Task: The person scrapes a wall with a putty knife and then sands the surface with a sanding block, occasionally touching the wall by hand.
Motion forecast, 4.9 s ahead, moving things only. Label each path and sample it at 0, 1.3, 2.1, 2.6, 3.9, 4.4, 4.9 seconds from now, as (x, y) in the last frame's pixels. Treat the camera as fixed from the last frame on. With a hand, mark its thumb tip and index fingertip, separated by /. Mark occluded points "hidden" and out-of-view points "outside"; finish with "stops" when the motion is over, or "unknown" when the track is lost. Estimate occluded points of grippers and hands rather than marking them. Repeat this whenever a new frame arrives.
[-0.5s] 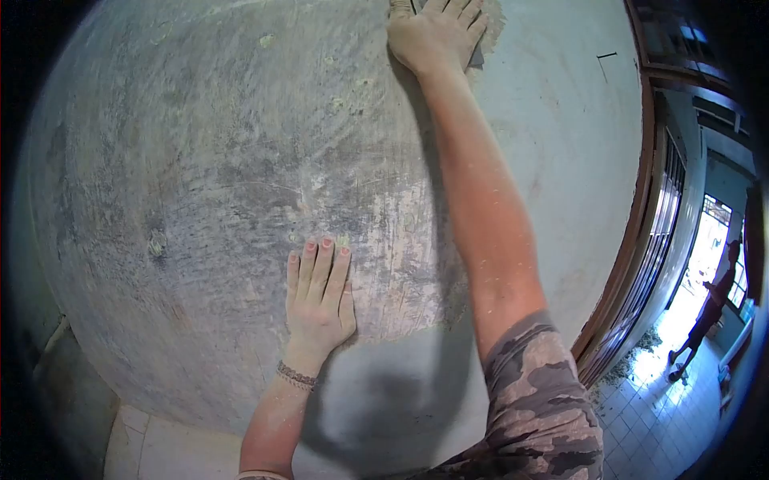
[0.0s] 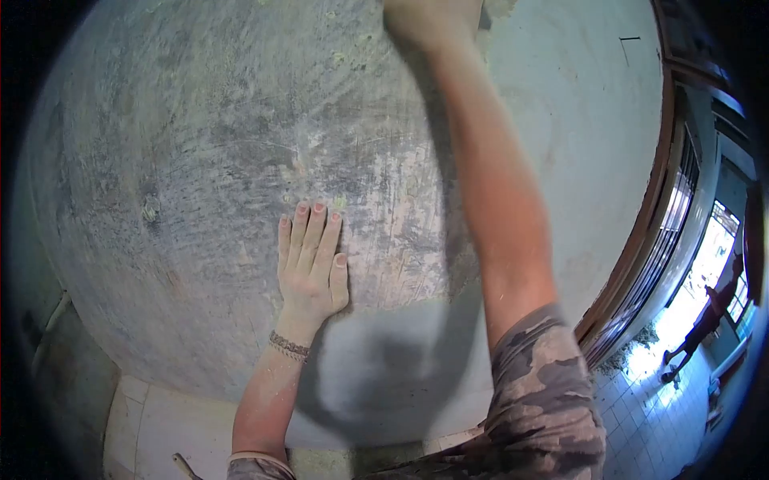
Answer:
dark gray sandpaper piece: (463, 10) (384, 143) (343, 218) (379, 156) (487, 213) (469, 242) (472, 155)
left hand: (334, 254)/(332, 213) (280, 268)/(253, 231) (312, 287)/(272, 236) (420, 162)/(360, 121) (498, 213)/(481, 176) (475, 230)/(461, 192) (490, 170)/(461, 129)
right hand: outside (334, 166)/(357, 117) (324, 222)/(348, 178) (509, 249)/(512, 228) (539, 258)/(531, 246) (542, 262)/(537, 250) (539, 264)/(531, 254)

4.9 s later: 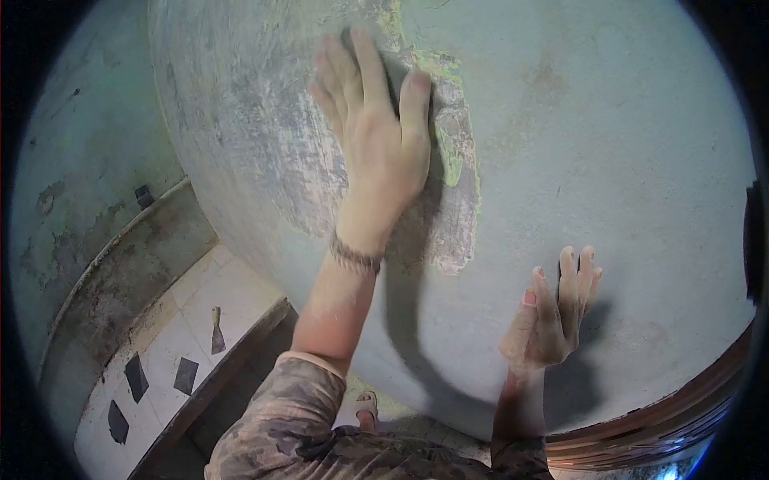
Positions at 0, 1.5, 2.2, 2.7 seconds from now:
dark gray sandpaper piece: (380, 79) (404, 130) (349, 80) (359, 130)
left hand: (427, 100)/(359, 51) (469, 163)/(404, 99) (414, 106)/(355, 66) (405, 127)/(354, 82)

